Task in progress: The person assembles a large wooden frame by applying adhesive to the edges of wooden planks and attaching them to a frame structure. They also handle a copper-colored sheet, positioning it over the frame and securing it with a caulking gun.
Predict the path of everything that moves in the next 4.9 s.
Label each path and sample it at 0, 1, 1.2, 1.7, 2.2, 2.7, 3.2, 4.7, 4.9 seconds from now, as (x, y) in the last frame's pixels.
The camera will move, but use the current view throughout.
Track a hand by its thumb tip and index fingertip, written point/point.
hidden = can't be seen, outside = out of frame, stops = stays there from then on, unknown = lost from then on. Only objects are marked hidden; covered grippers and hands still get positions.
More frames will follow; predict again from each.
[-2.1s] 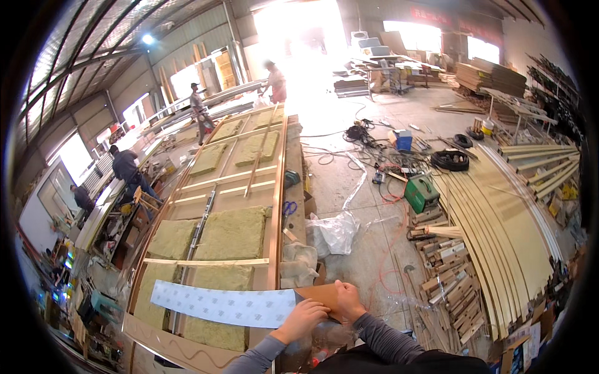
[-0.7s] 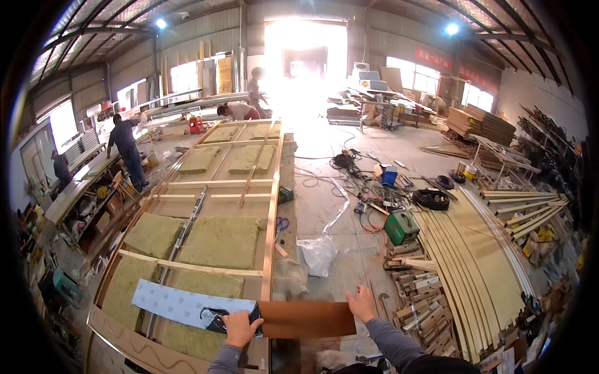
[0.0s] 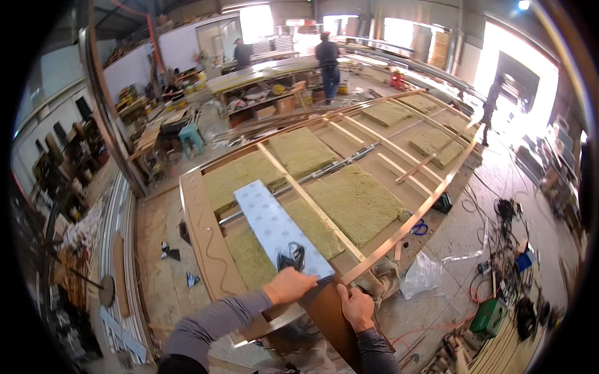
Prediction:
copper-colored metal sheet: (304, 271) (141, 346) (132, 370) (78, 340) (88, 287) (140, 272) (121, 206) (197, 226) (200, 219)
blue protective film: (279, 234) (141, 360) outside (101, 371) (104, 314) (144, 359) hidden hidden hidden
left hand: (315, 286)/(308, 284) outside outside (119, 368)/(106, 370) (111, 315)/(113, 320) (124, 369)/(126, 371) (114, 345)/(111, 349) (179, 202)/(185, 204) (186, 195)/(190, 197)
right hand: (341, 288)/(351, 298) (126, 330)/(123, 329) (91, 326)/(80, 313) unknown

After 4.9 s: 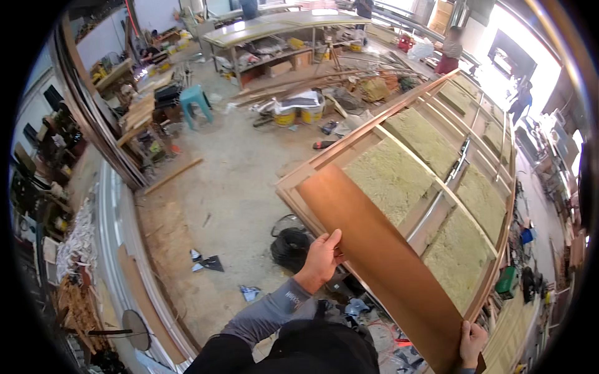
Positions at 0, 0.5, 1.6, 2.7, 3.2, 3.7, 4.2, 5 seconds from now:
copper-colored metal sheet: (393, 269) (377, 259) (386, 263) (409, 299) (413, 304) (409, 305) (418, 311) (423, 317)
left hand: (338, 232)/(346, 233) (321, 223)/(329, 224) (311, 218)/(317, 219) (391, 235)/(382, 233) (394, 244)/(393, 240) (386, 241)/(385, 236) (389, 243)/(387, 238) (395, 243)/(389, 237)
right hand: (467, 322)/(469, 336) (459, 309)/(465, 324) (457, 289)/(467, 304) (439, 285)/(436, 298) (432, 288)/(430, 299) (433, 288)/(433, 297) (468, 313)/(474, 318) (471, 318)/(475, 319)

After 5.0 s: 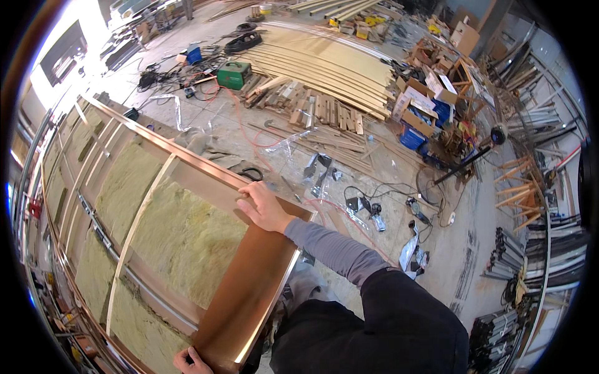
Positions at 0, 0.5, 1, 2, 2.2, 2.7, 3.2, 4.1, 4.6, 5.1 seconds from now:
copper-colored metal sheet: (251, 290) (245, 292) (250, 306) (238, 327) (236, 332) (230, 337) (234, 318) (249, 297) (239, 288) (251, 334)
left hand: (191, 348)/(189, 350) (196, 341)/(192, 347) (199, 343)/(196, 345) (211, 354)/(189, 351) outside/(195, 373) outside outside (262, 337)/(227, 311) (277, 321)/(230, 294) (290, 273)/(256, 251)
right hand: (240, 205)/(243, 192) (242, 199)/(244, 194) (233, 260)/(237, 250) (232, 299)/(218, 286) (222, 335)/(203, 323) (217, 345)/(202, 333) (222, 311)/(211, 293) (249, 249)/(243, 218) (294, 218)/(298, 192) (286, 190)/(285, 188)

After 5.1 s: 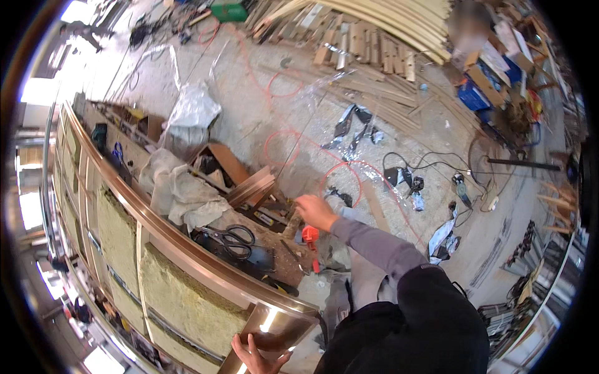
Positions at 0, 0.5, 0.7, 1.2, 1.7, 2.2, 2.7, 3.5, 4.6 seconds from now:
copper-colored metal sheet: (262, 346) (266, 355) (278, 344) (268, 333) (263, 326) stops
narrow copper-colored trim strip: hidden hidden (307, 227) (203, 297) (87, 354) (201, 362) (215, 355) (209, 352) (218, 352)
left hand: (286, 350)/(253, 335) (267, 339)/(254, 334) (291, 351)/(256, 331) (286, 350)/(246, 333) outside (207, 373)/(204, 370) (231, 366)/(220, 362) (225, 358)/(227, 361) (212, 367)/(208, 363)
right hand: (298, 210)/(298, 204) (267, 217)/(265, 214) (299, 202)/(298, 198) (409, 157)/(409, 147) (218, 366)/(198, 356) (199, 344)/(175, 343) (226, 335)/(219, 328) (204, 333)/(196, 327) (227, 342)/(226, 331)

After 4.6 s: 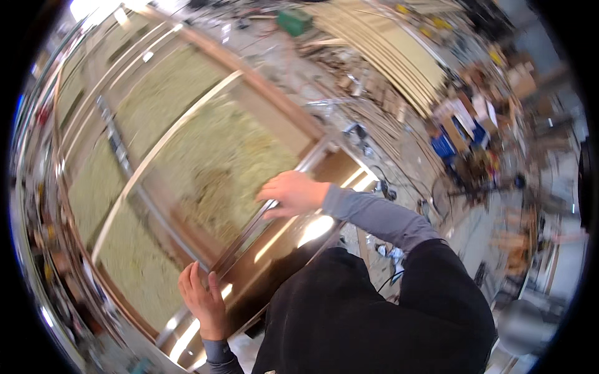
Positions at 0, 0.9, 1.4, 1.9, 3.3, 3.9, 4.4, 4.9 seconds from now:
narrow copper-colored trim strip: (239, 241) (266, 225) (264, 220) (273, 217) (267, 230) (272, 216) (268, 200) (282, 200)
left hand: (210, 276)/(203, 271) (225, 265)/(220, 275) (224, 261)/(219, 273) (260, 249)/(252, 234) (328, 167)/(321, 168) (334, 179)/(328, 160) (276, 234)/(254, 220) (285, 221)/(271, 205)
right hand: (268, 219)/(271, 203) (295, 204)/(305, 199) (301, 172)/(311, 172) (299, 171)/(310, 172) (305, 128)/(303, 121) (320, 127)/(314, 119) (374, 168)/(372, 165) (356, 243)/(355, 242)

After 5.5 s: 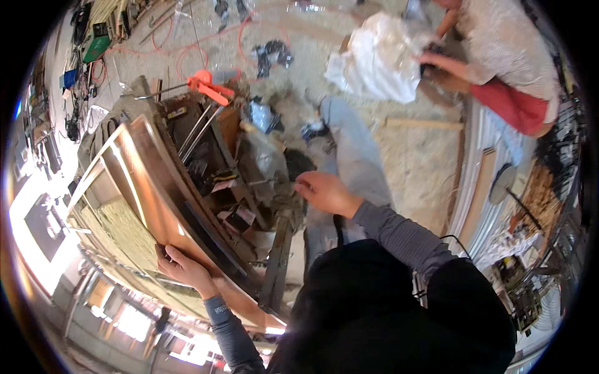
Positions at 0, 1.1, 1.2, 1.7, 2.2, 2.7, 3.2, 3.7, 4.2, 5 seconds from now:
narrow copper-colored trim strip: (145, 232) (162, 232) (163, 226) (195, 272) (201, 256) (188, 254) (189, 257) (215, 289) (222, 286) (236, 300)
yellow and green snips: hidden hidden hidden (224, 133) (104, 182) (100, 170) (79, 192) (113, 257) (183, 287) (255, 327)
left hand: (166, 249)/(156, 246) (177, 248)/(164, 244) (184, 242)/(166, 242) (173, 234)/(157, 237) (137, 179)/(130, 188) (133, 176)/(127, 187) (134, 175)/(130, 186) (186, 257)/(181, 264) (219, 283)/(220, 286) (248, 309)/(251, 310)
right hand: (298, 190)/(301, 185) (238, 174)/(233, 162) (244, 171)/(240, 157) (249, 165)/(281, 162) (100, 196)/(108, 175) (95, 186)/(109, 166) (71, 203)/(82, 184) (103, 267)/(110, 247) (177, 294)/(183, 280) (249, 331)/(254, 325)

